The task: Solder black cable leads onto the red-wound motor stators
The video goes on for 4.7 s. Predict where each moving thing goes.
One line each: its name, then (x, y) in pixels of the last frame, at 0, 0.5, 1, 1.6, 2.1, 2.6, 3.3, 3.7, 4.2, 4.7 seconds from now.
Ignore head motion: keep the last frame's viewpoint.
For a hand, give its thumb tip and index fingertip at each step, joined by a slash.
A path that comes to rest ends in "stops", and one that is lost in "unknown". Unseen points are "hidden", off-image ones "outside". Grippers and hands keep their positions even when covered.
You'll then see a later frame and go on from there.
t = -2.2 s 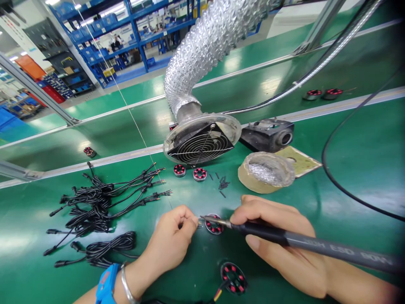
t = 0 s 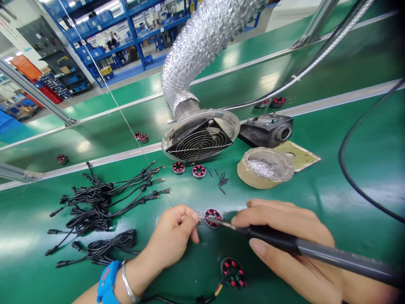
soldering iron: (297, 245) (294, 252) (295, 248) (244, 246) (244, 246) (243, 235) (293, 240) (300, 241) (299, 245) (302, 249)
left hand: (198, 212)/(197, 226) (199, 213)/(198, 228) (200, 213)/(198, 229) (201, 219)/(200, 234) (210, 219)/(201, 233) (201, 220)/(198, 228) (204, 213)/(197, 223) stops
right hand: (253, 236)/(237, 233) (251, 240)/(232, 236) (245, 226)/(228, 213) (217, 221)/(207, 232) (216, 222)/(205, 228) (214, 218)/(203, 215) (242, 222)/(221, 206) (254, 231)/(240, 229) (254, 234)/(239, 235) (256, 236)/(240, 236)

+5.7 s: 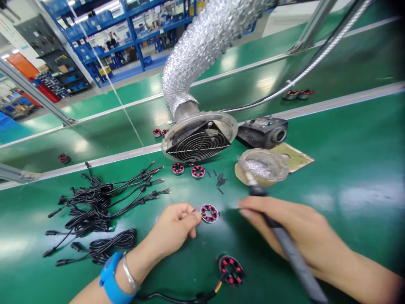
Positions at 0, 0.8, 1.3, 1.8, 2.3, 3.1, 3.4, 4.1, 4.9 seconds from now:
soldering iron: (282, 236) (227, 226) (218, 234) (249, 272) (181, 227) (131, 107) (142, 124) (226, 247) (214, 252)
red-wound motor stator: (209, 214) (205, 216) (212, 233) (224, 260) (163, 228) hidden hidden (91, 131) (91, 131)
red-wound stator with attached black cable: (231, 270) (231, 270) (231, 270) (228, 282) (163, 243) hidden hidden (88, 138) (88, 138)
coiled black cable: (111, 246) (114, 242) (117, 244) (115, 252) (33, 267) (95, 112) (90, 114) (59, 127) (59, 127)
red-wound motor stator: (165, 133) (165, 133) (165, 133) (165, 133) (165, 133) (87, 139) (33, 144) (184, 230) (197, 239)
red-wound motor stator: (157, 133) (157, 133) (157, 133) (157, 133) (157, 133) hidden hidden (173, 235) (174, 213)
left hand: (203, 213)/(196, 224) (197, 221)/(199, 232) (200, 259)/(203, 230) (106, 272)/(118, 230) (44, 264)/(58, 250) (120, 148)/(117, 146) (103, 149)/(97, 153) (194, 263)/(174, 208) (190, 244)/(184, 255)
right hand: (244, 212)/(238, 210) (210, 218)/(201, 216) (205, 218)/(193, 220) (229, 282)/(214, 247) (167, 215)/(152, 208) (124, 119)/(128, 113) unknown

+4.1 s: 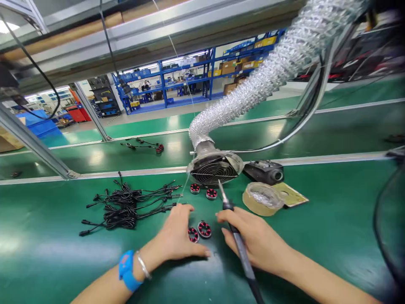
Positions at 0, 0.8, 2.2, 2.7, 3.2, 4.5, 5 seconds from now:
soldering iron: (237, 238) (227, 250) (230, 244) hidden hidden (231, 243) (235, 241)
red-wound motor stator: (204, 229) (211, 252) (216, 253) hidden hidden (218, 244) (220, 242)
red-wound motor stator: (193, 235) (194, 219) stops
coiled black cable: hidden hidden (133, 212) (131, 214) (135, 239) (145, 237) (141, 235)
left hand: (210, 257)/(196, 214) (208, 242)/(202, 251) (213, 248)/(208, 258) (133, 210)/(131, 207) (129, 247)/(128, 245) (154, 210)/(150, 220) (104, 199)/(100, 210)
right hand: (229, 227)/(219, 224) (218, 246)/(209, 233) (222, 244)/(212, 234) unknown

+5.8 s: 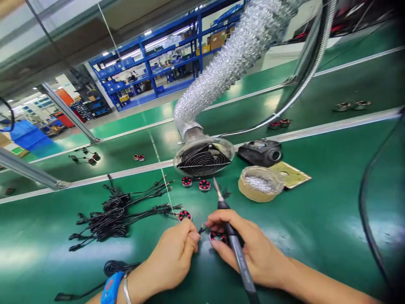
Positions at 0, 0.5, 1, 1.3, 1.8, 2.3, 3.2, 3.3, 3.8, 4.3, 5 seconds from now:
soldering iron: (233, 241) (231, 238) (231, 238) (232, 244) (233, 240) (232, 240) (274, 235) (274, 235) (273, 237) (272, 249) (267, 244)
coiled black cable: (119, 269) (121, 258) (133, 248) (130, 248) (133, 245) (136, 245) (141, 241) (141, 241) (142, 239) stops
left hand: (198, 232)/(197, 249) (206, 239)/(206, 250) (201, 226)/(204, 241) (203, 234)/(201, 247) (204, 240)/(203, 250) (201, 231)/(198, 241) (198, 230)/(197, 239) (199, 230)/(198, 239) (199, 228)/(198, 239) (200, 229)/(198, 239) (203, 229)/(198, 241)
right hand: (218, 238)/(209, 222) (213, 237)/(210, 230) (208, 238)/(212, 231) (210, 247)/(207, 240) (218, 231)/(209, 224) (218, 228)/(206, 219) (243, 230)/(233, 228) (244, 231)/(233, 228) (243, 232)/(233, 230) (243, 243)/(231, 240) (236, 233)/(221, 219)

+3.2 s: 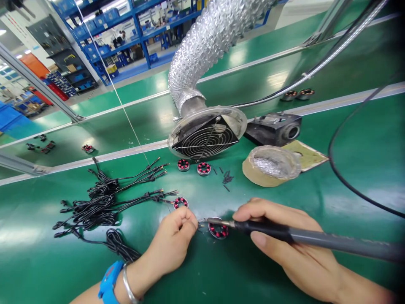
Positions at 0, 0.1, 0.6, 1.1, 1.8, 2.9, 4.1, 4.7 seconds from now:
soldering iron: (297, 236) (297, 236) (295, 239) (297, 258) (292, 253) (244, 240) (252, 243) (308, 257)
left hand: (194, 220)/(193, 230) (194, 220)/(193, 230) (195, 219)/(193, 230) (196, 220)/(193, 231) (200, 220)/(194, 233) (202, 219)/(196, 232) stops
right hand: (251, 226)/(239, 224) (252, 226)/(240, 225) (251, 228)/(240, 227) (253, 243)/(238, 242) (244, 231)/(226, 217) (218, 224)/(204, 217) (223, 221)/(209, 217) (264, 247)/(251, 246)

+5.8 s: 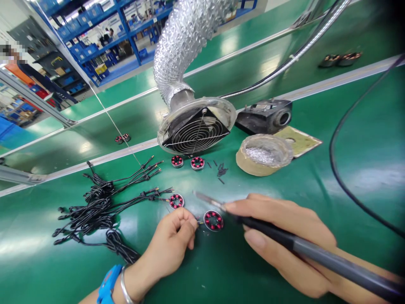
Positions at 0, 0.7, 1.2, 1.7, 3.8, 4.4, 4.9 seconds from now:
soldering iron: (297, 245) (240, 252) (242, 242) (243, 237) (299, 214) (228, 236) (221, 244)
red-wound motor stator: (213, 220) (213, 223) (213, 226) (207, 217) (208, 216) (198, 223) (202, 241)
coiled black cable: (121, 246) (119, 246) (119, 246) (121, 246) (120, 247) (115, 250) (116, 252)
left hand: (199, 215)/(193, 231) (197, 222)/(196, 237) (203, 219)/(194, 236) (198, 215)/(191, 232) (195, 210)/(194, 225) (192, 222)/(193, 236) (200, 250)/(201, 257)
right hand: (245, 228)/(228, 214) (216, 232)/(198, 232) (216, 230)/(201, 224) (214, 219)/(201, 213) (276, 191)/(262, 175) (208, 225)/(199, 227) (207, 230)/(195, 237)

